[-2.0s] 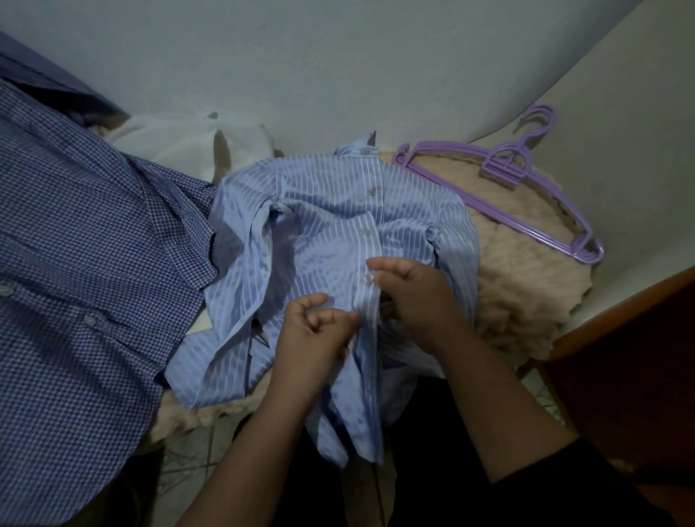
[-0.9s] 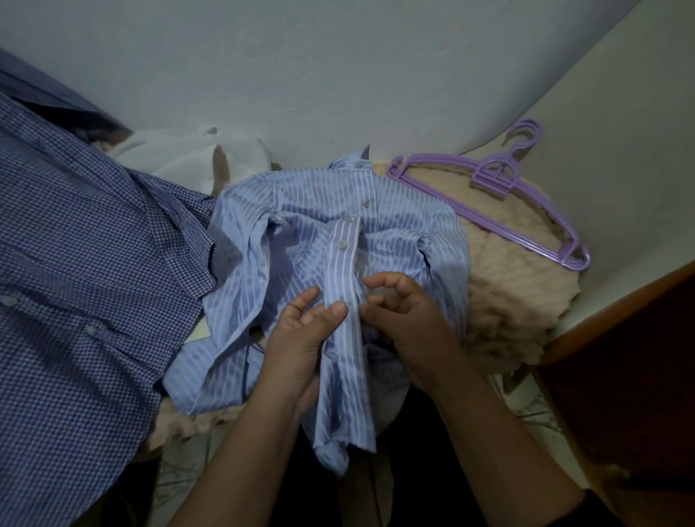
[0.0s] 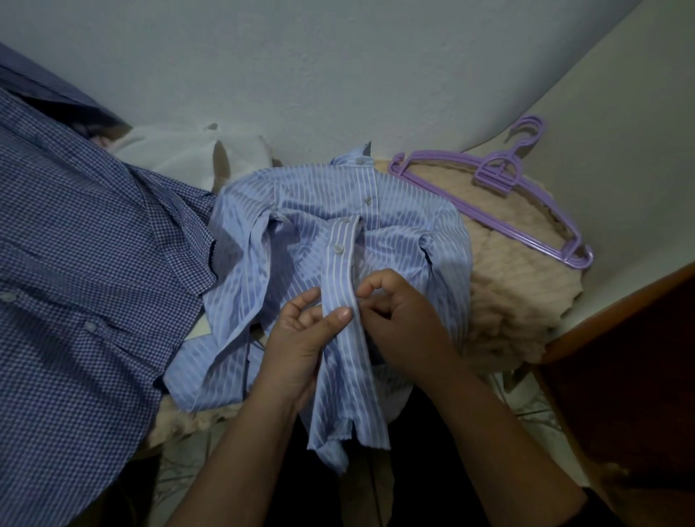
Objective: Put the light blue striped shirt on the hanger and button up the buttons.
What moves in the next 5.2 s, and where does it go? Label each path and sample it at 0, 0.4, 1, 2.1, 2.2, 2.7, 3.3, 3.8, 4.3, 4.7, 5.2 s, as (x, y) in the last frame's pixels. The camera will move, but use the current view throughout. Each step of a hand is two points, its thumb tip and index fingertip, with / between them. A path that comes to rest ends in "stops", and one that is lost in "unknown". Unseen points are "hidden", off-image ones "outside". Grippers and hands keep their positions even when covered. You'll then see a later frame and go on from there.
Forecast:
left hand: (345, 316)/(329, 291) (347, 324)/(340, 299) (352, 336)/(333, 306) (336, 330)/(330, 302) (336, 330)/(331, 301) (344, 329)/(336, 308) (340, 332)/(338, 312) (334, 329)/(328, 325) (346, 333)/(337, 310) (323, 320)/(329, 306) (325, 320)/(330, 308)
right hand: (352, 302)/(359, 302) (346, 317)/(361, 307) (350, 326)/(358, 311) (342, 325)/(346, 314) (337, 318)/(345, 304) (342, 319)/(328, 314) (333, 324)/(333, 329) (340, 328)/(349, 327) (340, 315)/(344, 307) (336, 312)/(351, 298) (339, 311)/(359, 298)

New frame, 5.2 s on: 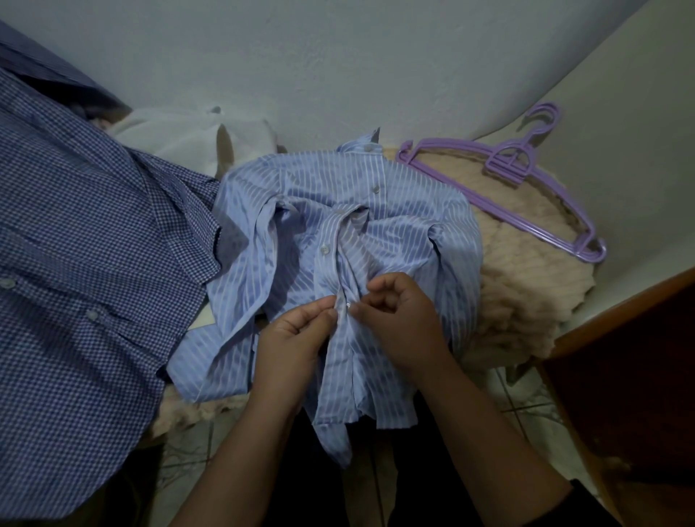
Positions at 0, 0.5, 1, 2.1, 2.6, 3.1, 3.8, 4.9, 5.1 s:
light blue striped shirt: (339, 261) (339, 262) (341, 262) (347, 285) (353, 307) (354, 274) (355, 263) (361, 285) (363, 285)
left hand: (332, 312)/(337, 299) (344, 311)/(335, 297) (349, 323)/(342, 302) (345, 337)/(338, 316) (344, 358)/(341, 338) (346, 288)/(334, 269) (349, 147)/(317, 124) (348, 183)/(342, 182) (334, 195)/(347, 185)
right hand: (347, 303)/(367, 289) (353, 303)/(363, 306) (354, 304)/(337, 298) (350, 338)/(351, 327) (357, 363)/(358, 353) (358, 297)/(356, 279) (376, 161)/(394, 150) (380, 179)/(367, 172) (382, 184)/(366, 180)

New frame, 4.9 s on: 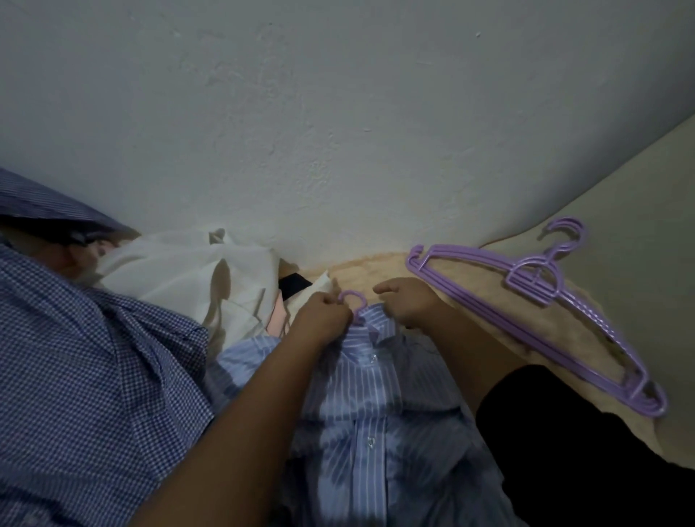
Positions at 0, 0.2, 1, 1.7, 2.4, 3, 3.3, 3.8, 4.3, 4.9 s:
light blue striped shirt: (367, 440) (368, 443) outside (371, 499) (367, 458) (364, 462) (364, 459) (367, 457) (368, 457) (361, 458)
purple plastic hanger: (357, 315) (362, 322) (397, 367) (382, 337) (361, 333) (364, 343) (359, 336) (363, 344) (361, 346) (395, 230)
left hand: (352, 313)/(346, 306) (336, 328)/(351, 311) (341, 406)/(376, 318) (332, 343)/(330, 291) (330, 352)/(305, 319) (322, 346)/(317, 316) (326, 349)/(314, 318) (322, 329)/(316, 330) (355, 363)/(347, 344) (375, 270)/(375, 176)
right hand: (388, 304)/(374, 292) (390, 315)/(373, 306) (454, 373)/(423, 310) (424, 341)/(417, 302) (402, 328)/(411, 313) (412, 347)/(409, 316) (417, 355)/(403, 316) (400, 351)/(398, 329) (395, 345)/(397, 330) (476, 238)/(484, 205)

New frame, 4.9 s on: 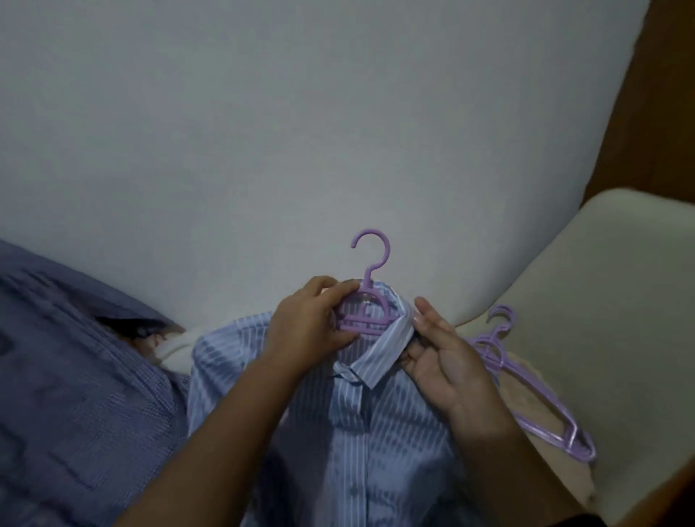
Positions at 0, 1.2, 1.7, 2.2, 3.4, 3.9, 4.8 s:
light blue striped shirt: (350, 462) (243, 440) (163, 447) (219, 447) (371, 495) (189, 410) outside
purple plastic hanger: (365, 315) outside outside outside hidden outside outside
left hand: (355, 339)/(352, 286) outside outside unknown
right hand: (407, 317)/(411, 299) outside outside unknown

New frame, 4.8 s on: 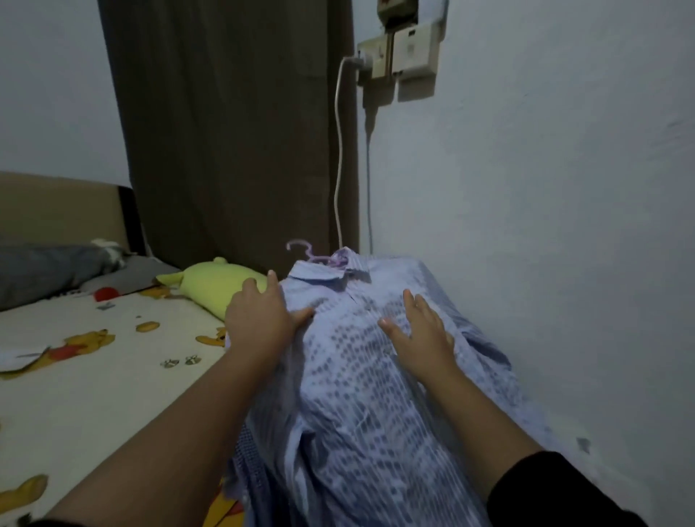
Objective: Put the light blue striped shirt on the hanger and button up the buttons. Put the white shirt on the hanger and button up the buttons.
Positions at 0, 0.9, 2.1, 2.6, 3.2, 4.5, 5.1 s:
light blue striped shirt: (364, 391) (370, 391) (428, 436) stops
left hand: (313, 303)/(268, 267) (538, 444)/(516, 393) outside/(615, 526) outside outside outside outside/(634, 470)
right hand: (381, 316)/(407, 285) (566, 471)/(580, 440) outside outside outside outside outside

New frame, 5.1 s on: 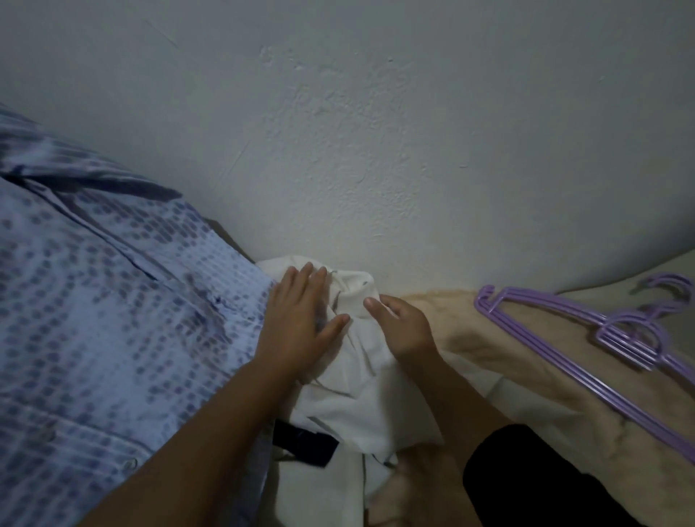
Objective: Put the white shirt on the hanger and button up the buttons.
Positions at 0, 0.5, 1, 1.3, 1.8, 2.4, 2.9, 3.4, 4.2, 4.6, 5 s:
white shirt: (353, 369) (429, 447) (383, 430) (356, 443) (402, 466) outside outside hidden hidden hidden hidden
left hand: (347, 313)/(322, 263) (434, 445)/(405, 403) (341, 342)/(304, 311) (315, 335)/(316, 361) (383, 411)/(370, 394) (481, 311)/(501, 320) (296, 142)/(395, 253) unknown
right hand: (368, 300)/(366, 308) (566, 396)/(544, 425) (377, 305)/(365, 319) (371, 301)/(355, 323) (465, 390)/(446, 376) (556, 422)/(505, 413) outside unknown

